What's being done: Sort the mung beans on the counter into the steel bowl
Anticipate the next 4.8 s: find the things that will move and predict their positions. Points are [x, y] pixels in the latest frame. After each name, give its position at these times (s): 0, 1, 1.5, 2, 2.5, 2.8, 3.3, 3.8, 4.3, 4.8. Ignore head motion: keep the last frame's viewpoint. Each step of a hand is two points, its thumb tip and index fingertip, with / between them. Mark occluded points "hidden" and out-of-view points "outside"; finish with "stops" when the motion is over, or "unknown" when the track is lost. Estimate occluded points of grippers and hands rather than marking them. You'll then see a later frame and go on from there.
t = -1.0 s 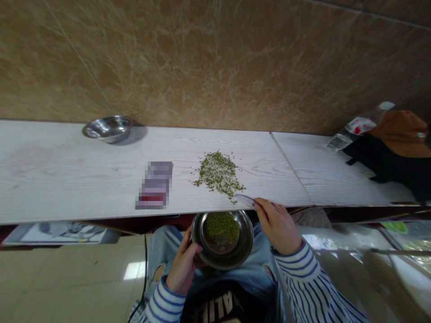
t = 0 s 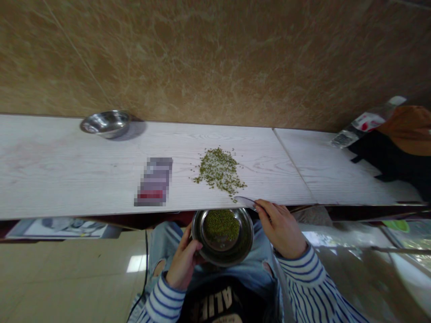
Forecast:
small knife: [248, 199] [248, 201] [248, 201] [248, 200] [247, 194] [246, 198] [242, 196] [238, 197] [234, 210] [236, 190]
right hand: [259, 209]/[254, 203] [259, 210]/[253, 204] [260, 211]/[254, 204] [259, 208]/[254, 203] [257, 204]/[253, 199] [256, 206]/[251, 200] [253, 204]/[248, 199] [246, 202]/[241, 197] [245, 213]/[238, 210] [245, 194]/[241, 191]

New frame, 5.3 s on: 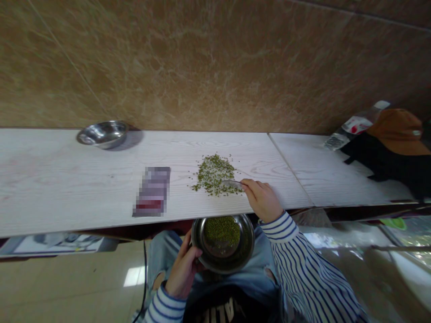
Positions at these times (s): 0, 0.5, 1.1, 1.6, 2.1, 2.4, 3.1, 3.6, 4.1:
small knife: [237, 184] [238, 191] [240, 201] [246, 203] [246, 203] [241, 202] [239, 205] [232, 202] [234, 202]
right hand: [242, 188]/[238, 184] [246, 196]/[242, 192] [249, 207]/[244, 202] [256, 209]/[252, 204] [255, 212]/[250, 207] [250, 208]/[245, 204] [249, 211]/[243, 207] [242, 209]/[237, 204] [242, 207]/[238, 202]

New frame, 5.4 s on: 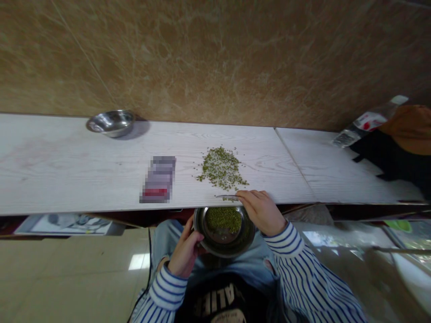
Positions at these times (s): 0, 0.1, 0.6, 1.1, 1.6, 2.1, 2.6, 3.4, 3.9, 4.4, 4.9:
small knife: [230, 196] [230, 198] [229, 191] [226, 202] [223, 177] [229, 163] [225, 179] [233, 190] stops
right hand: [240, 199]/[235, 196] [240, 201]/[234, 198] [238, 198]/[233, 194] [236, 205]/[231, 201] [230, 181]/[227, 177] [237, 168]/[233, 164] [233, 182]/[229, 179] [242, 195]/[237, 192] stops

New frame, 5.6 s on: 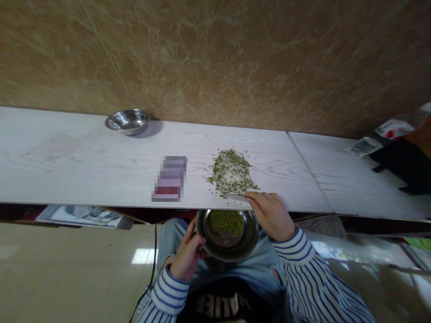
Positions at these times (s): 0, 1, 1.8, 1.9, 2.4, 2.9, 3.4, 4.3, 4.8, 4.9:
steel bowl with mung beans: [227, 234] [222, 232] [218, 231] stops
small knife: [240, 196] [232, 193] [227, 192] [230, 192] [233, 189] [231, 190] stops
left hand: [204, 238]/[200, 216] [200, 238]/[196, 216] [196, 236]/[193, 214] stops
right hand: [249, 200]/[243, 196] [240, 199]/[236, 194] [236, 197]/[233, 193] [238, 198]/[235, 194] [242, 195]/[238, 192] [240, 196]/[236, 192] [239, 194]/[236, 190] stops

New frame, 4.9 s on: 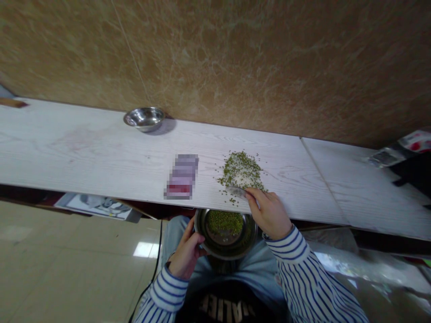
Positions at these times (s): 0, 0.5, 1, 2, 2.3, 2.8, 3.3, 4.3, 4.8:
small knife: [240, 190] [238, 191] [234, 188] [230, 206] [242, 202] [246, 205] [251, 211] [244, 183] [254, 180]
left hand: [204, 236]/[200, 214] [204, 236]/[200, 214] [202, 235]/[199, 213] [204, 236]/[200, 213] [208, 237]/[203, 213] [211, 238]/[208, 215] stops
right hand: [248, 196]/[244, 191] [247, 196]/[242, 192] [241, 193]/[237, 189] [242, 206]/[235, 204] [254, 205]/[248, 201] [255, 210]/[250, 205] [263, 219]/[257, 212] [253, 188]/[249, 185] [262, 185]/[259, 182]

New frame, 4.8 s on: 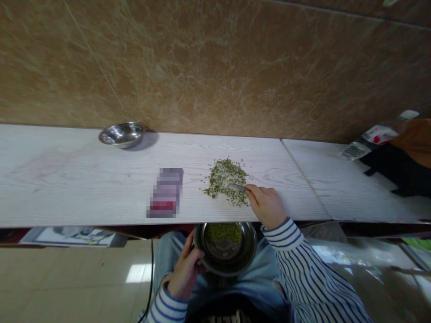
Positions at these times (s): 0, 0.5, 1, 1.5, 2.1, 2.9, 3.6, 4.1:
small knife: [240, 187] [234, 200] [236, 204] [243, 212] [242, 215] [243, 217] [239, 209] [237, 212]
right hand: [248, 191]/[244, 188] [243, 204]/[238, 201] [246, 210]/[241, 206] [253, 218]/[247, 213] [253, 222]/[246, 217] [254, 223]/[248, 219] [249, 215]/[245, 210] [248, 218]/[243, 214]

